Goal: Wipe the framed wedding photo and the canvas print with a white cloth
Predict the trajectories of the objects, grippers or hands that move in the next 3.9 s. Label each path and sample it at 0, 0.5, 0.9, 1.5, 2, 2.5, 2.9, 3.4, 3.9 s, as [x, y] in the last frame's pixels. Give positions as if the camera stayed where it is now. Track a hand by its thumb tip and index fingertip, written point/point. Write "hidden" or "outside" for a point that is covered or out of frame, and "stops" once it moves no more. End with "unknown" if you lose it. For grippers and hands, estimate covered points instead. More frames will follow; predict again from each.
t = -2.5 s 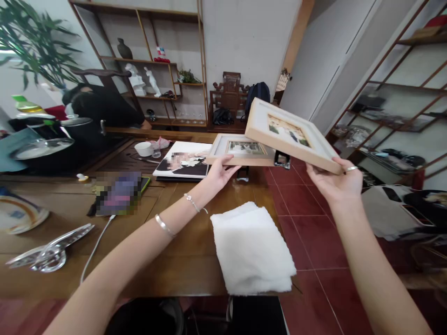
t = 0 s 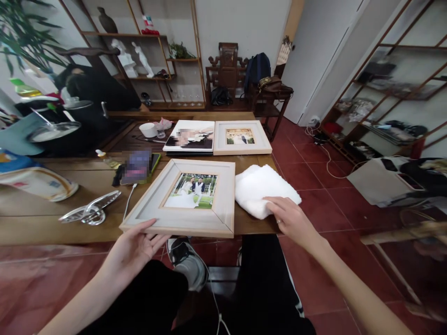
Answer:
framed wedding photo with green garden scene: [191, 192] [199, 193] [212, 212] stops
white cloth: [265, 190] [275, 195] [288, 179] [240, 180] [244, 181] [251, 183] stops
left hand: [157, 223]/[155, 214] [174, 223]/[174, 214] [178, 224]/[179, 228] [193, 186]/[191, 173] [186, 182]/[190, 172] [196, 188]/[200, 176] stops
right hand: [277, 209]/[262, 209] [270, 221]/[263, 215] [296, 199]/[290, 187] [247, 205]/[227, 191] [250, 204]/[233, 191] [262, 208]/[247, 195] [261, 209]/[248, 196] [261, 208]/[249, 195] [262, 201]/[253, 188]

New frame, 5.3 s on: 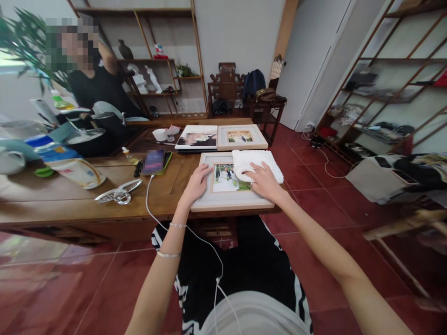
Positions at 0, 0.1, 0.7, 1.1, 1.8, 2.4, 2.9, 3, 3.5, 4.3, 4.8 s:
white cloth: [257, 167] [261, 175] [255, 156] [266, 191] [255, 159] [259, 175] [253, 170] [257, 181] [252, 159] [256, 172] [250, 172]
right hand: [255, 182]/[243, 174] [260, 193]/[246, 186] [250, 170]/[241, 162] [263, 212]/[244, 204] [248, 173]/[239, 166] [243, 190]/[238, 178] [244, 187]/[232, 183] [248, 200]/[234, 196] [241, 169]/[235, 160] [240, 184]/[237, 176] [248, 188]/[231, 187]

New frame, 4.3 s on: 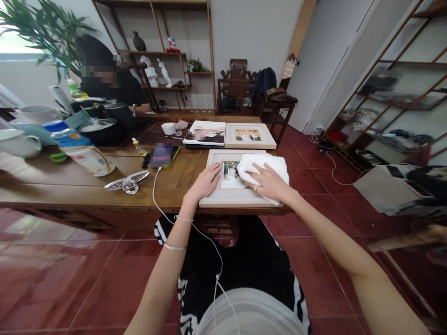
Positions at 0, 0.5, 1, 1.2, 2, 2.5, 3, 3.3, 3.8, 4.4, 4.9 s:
white cloth: [263, 171] [257, 171] [255, 170] [253, 152] [252, 168] [244, 172] [247, 170] [235, 165] [263, 180] [248, 123] [247, 151]
left hand: [220, 174]/[223, 166] [220, 174]/[223, 165] [219, 175]/[223, 166] [219, 174]/[223, 166] [219, 174]/[224, 166] [217, 173]/[223, 166] [216, 170]/[221, 162] [212, 163]/[214, 152] [220, 171]/[224, 163] [222, 174]/[223, 166] [222, 174]/[223, 166]
right hand: [247, 183]/[243, 174] [254, 186]/[237, 185] [250, 186]/[235, 177] [251, 167]/[235, 158] [254, 182]/[233, 176] [245, 187]/[225, 187] [244, 184]/[228, 176] [227, 182]/[215, 178] [263, 199]/[243, 198] [250, 147]/[237, 139] [247, 159]/[238, 160]

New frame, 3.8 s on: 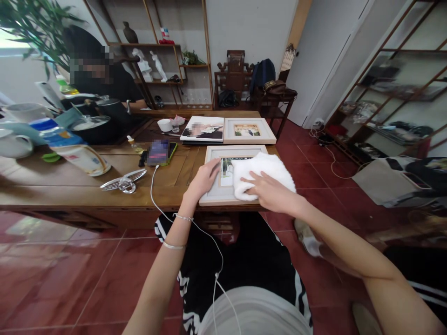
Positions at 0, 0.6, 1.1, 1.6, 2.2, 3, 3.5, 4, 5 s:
white cloth: [263, 176] [247, 118] [246, 146] [271, 158] [269, 156] [277, 183] [264, 151] [281, 187] [273, 189]
right hand: [263, 195]/[243, 195] [249, 142]/[236, 134] [247, 155]/[237, 156] [271, 170]/[260, 171] [263, 168]/[252, 159] [272, 200]/[259, 199] [257, 163]/[248, 156] [279, 206]/[256, 198] [267, 208]/[247, 199]

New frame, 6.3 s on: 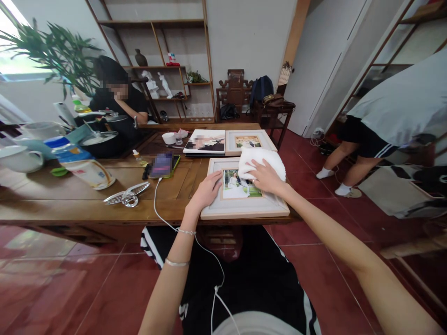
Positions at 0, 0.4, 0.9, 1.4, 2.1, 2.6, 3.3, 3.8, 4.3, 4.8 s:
white cloth: [262, 165] [264, 194] [254, 165] [263, 184] [256, 201] [237, 175] [280, 188] [267, 157] [275, 193] [262, 162]
right hand: [255, 180]/[244, 173] [254, 213]/[240, 205] [244, 179]/[236, 175] [254, 197]/[239, 194] [249, 221]/[235, 221] [228, 193]/[216, 185] [281, 210]/[262, 208] [258, 167]/[251, 159] [271, 212]/[252, 206] [254, 176]/[244, 168]

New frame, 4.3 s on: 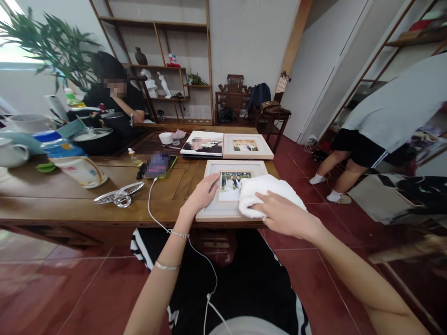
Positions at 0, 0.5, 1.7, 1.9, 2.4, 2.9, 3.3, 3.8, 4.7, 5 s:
white cloth: [270, 196] [258, 166] [265, 198] [271, 187] [217, 162] [263, 163] [272, 185] [266, 167] [263, 162] [266, 175]
right hand: [266, 215]/[247, 209] [250, 180]/[240, 171] [266, 212]/[245, 214] [271, 190]/[264, 188] [227, 173]/[211, 167] [270, 171]/[259, 168] [282, 198]/[263, 198] [263, 178]/[251, 168] [276, 178]/[258, 172] [269, 188]/[252, 188]

